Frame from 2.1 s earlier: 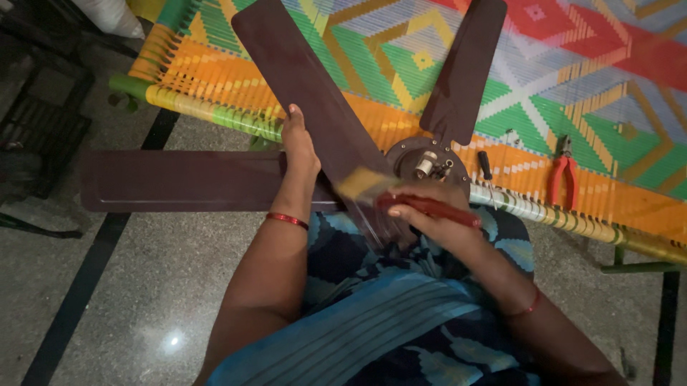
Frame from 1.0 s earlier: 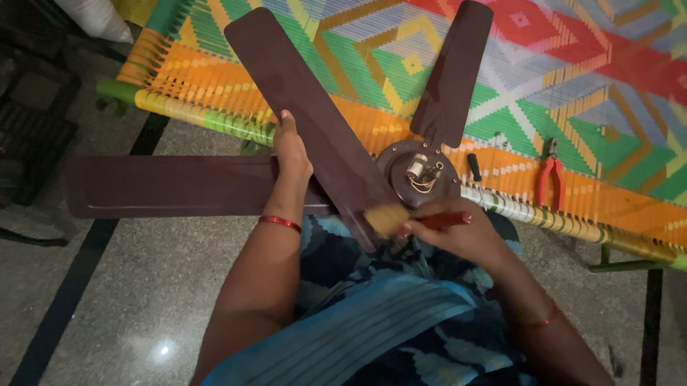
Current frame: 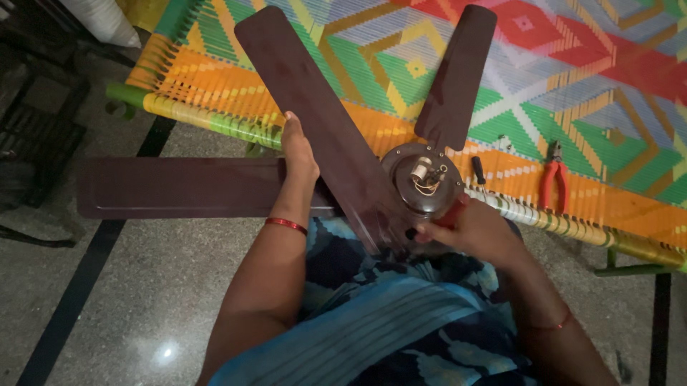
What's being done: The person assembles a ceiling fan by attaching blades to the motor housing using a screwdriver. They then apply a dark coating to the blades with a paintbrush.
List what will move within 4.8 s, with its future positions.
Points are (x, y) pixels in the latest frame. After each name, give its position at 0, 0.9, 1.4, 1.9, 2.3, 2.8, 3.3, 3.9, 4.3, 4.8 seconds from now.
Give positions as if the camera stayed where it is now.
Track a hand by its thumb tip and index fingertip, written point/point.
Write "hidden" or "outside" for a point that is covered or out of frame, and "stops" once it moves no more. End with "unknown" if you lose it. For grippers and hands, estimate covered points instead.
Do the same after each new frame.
dark brown fan blade: (320, 124) (288, 115) (289, 106) (336, 95) (346, 91) (349, 96) (377, 105) (380, 105) (378, 111) (388, 116)
red-handled paintbrush: (434, 224) (441, 223) (428, 227) (424, 228) (418, 193) (440, 235) (448, 185) (439, 214) (425, 235) (433, 211)
left hand: (288, 114)/(297, 115) (247, 114)/(265, 107) (254, 109)/(269, 105) (304, 102)/(309, 101) (320, 105)/(334, 96) (318, 101)/(323, 103) (345, 109)/(355, 108) (348, 108)/(357, 109) (349, 110)/(363, 111) (356, 114)/(359, 112)
right hand: (421, 232)/(424, 236) (427, 230)/(427, 230) (413, 238)/(415, 226) (409, 233)/(405, 218) (405, 227)/(408, 192) (424, 247)/(430, 240) (433, 204)/(436, 175) (418, 220)/(416, 201) (416, 246)/(412, 229) (414, 218)/(409, 193)

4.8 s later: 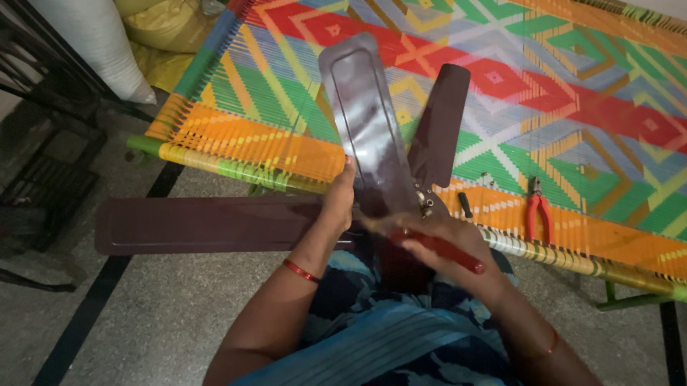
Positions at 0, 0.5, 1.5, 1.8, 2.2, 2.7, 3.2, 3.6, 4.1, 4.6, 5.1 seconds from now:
dark brown fan blade: (378, 161) (377, 160) (379, 158) (382, 158) (381, 161) (386, 161) (383, 162) (387, 164) (396, 168) (401, 166) (403, 163)
red-handled paintbrush: (419, 239) (420, 222) (455, 183) (452, 231) (457, 255) (463, 172) (462, 262) (420, 228) (423, 150) (432, 69) (457, 94)
left hand: (350, 159)/(353, 158) (347, 159)/(352, 156) (348, 158)/(353, 160) (349, 157)/(355, 160) (349, 159)/(354, 161) (352, 160)/(355, 162) (351, 159)/(354, 162) (349, 159)/(353, 158) (364, 161)/(370, 161) (393, 177)/(397, 168) (396, 177)/(401, 167)
right hand: (402, 245)/(397, 224) (408, 235)/(408, 215) (453, 185)/(451, 169) (452, 232)/(449, 228) (446, 250)/(441, 250) (465, 177)/(460, 161) (453, 259)/(449, 262) (410, 235)/(407, 223) (414, 152)/(412, 138) (417, 83)/(422, 58) (441, 105)/(445, 87)

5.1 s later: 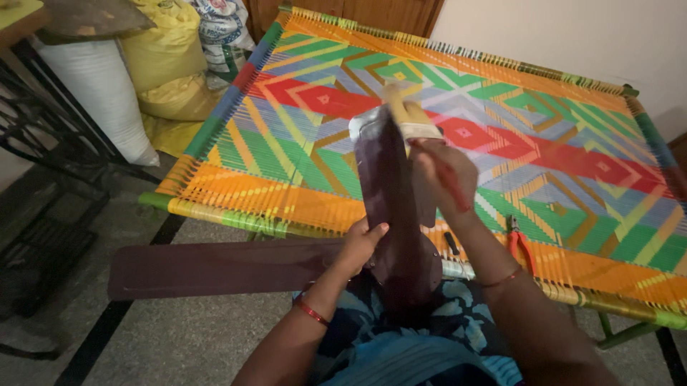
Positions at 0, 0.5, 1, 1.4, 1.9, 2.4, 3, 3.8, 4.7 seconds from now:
red-handled paintbrush: (429, 150) (401, 186) (422, 227) (434, 186) (428, 201) (431, 292) (422, 250) (439, 244) (438, 229)
left hand: (387, 226)/(390, 216) (382, 224)/(384, 215) (383, 224)/(385, 218) (377, 219)/(381, 215) (379, 221)/(383, 218) (375, 219)/(382, 218) (355, 206)/(369, 210) (353, 206)/(360, 209) (352, 209)/(356, 212)
right hand: (417, 160)/(419, 145) (392, 202)/(390, 182) (411, 239)/(414, 230) (422, 185)/(418, 170) (421, 208)/(420, 193) (413, 297)/(412, 292) (415, 258)/(412, 242) (438, 249)/(435, 231) (437, 236)/(435, 216)

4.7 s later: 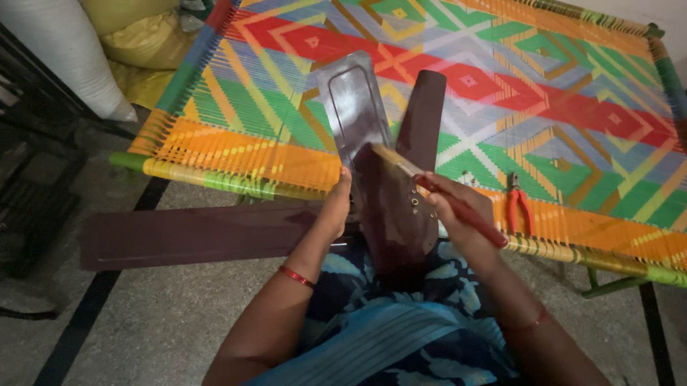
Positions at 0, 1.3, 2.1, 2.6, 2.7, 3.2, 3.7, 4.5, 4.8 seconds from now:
dark brown fan blade: (377, 172) (383, 173) (388, 171) (383, 170) (379, 170) (348, 168) (336, 165) (284, 147) (346, 172)
red-handled paintbrush: (434, 191) (429, 171) (384, 135) (423, 207) (425, 238) (487, 245) (443, 240) (437, 241) (455, 267)
left hand: (344, 169)/(349, 173) (351, 176)/(356, 176) (359, 177)/(366, 182) (360, 176)/(362, 179) (356, 175)/(359, 179) (312, 171)/(324, 168) (297, 166)/(313, 154) (291, 150)/(278, 124) (307, 170)/(335, 137)
right hand: (432, 199)/(430, 178) (414, 177)/(412, 157) (381, 155)/(379, 132) (413, 217)/(413, 199) (413, 247)/(412, 231) (471, 231)/(472, 232) (428, 242)/(436, 234) (428, 220)/(436, 216) (465, 255)/(467, 246)

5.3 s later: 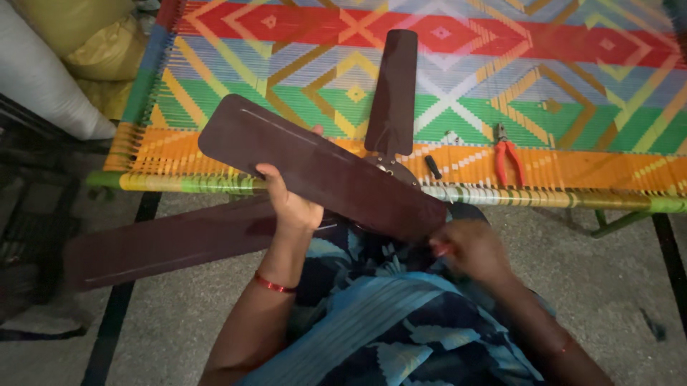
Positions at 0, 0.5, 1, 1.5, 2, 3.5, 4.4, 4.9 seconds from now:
red-handled paintbrush: (441, 249) (470, 190) (317, 186) (317, 172) (327, 165) (378, 120) (408, 199) (385, 155)
left hand: (258, 168)/(294, 127) (245, 163)/(302, 120) (281, 167)/(335, 135) (263, 177)/(339, 135) (263, 175)/(339, 134) (280, 153)/(335, 132) (289, 149)/(333, 125) (285, 152)/(334, 132)
right hand: (435, 245)/(441, 235) (457, 203)/(458, 178) (330, 220)/(316, 202) (328, 199)/(318, 188) (335, 192)/(326, 179) (416, 114)/(395, 116) (399, 197)/(396, 197) (399, 151)/(388, 155)

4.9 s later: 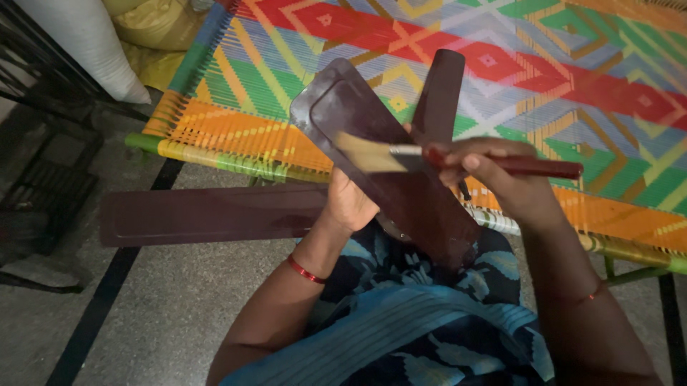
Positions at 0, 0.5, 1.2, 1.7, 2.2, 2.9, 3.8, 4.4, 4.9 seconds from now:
dark brown fan blade: (386, 166) (382, 159) (391, 167) (386, 159) (385, 164) (372, 162) (364, 171) stops
red-handled paintbrush: (449, 161) (482, 229) (420, 104) (493, 184) (500, 186) (446, 234) (438, 234) (427, 233) (447, 230)
left hand: (346, 143)/(397, 130) (345, 138)/(396, 123) (354, 144)/(397, 129) (350, 145)/(391, 131) (348, 146)/(385, 129) (306, 157)/(357, 128) (294, 163)/(340, 137) stops
right hand: (465, 158)/(450, 161) (479, 222)/(471, 225) (453, 108)/(424, 99) (506, 178)/(491, 178) (507, 204)/(496, 190) (438, 262)/(438, 235) (421, 243)/(421, 228) (410, 241)/(410, 229) (435, 235)/(433, 227)

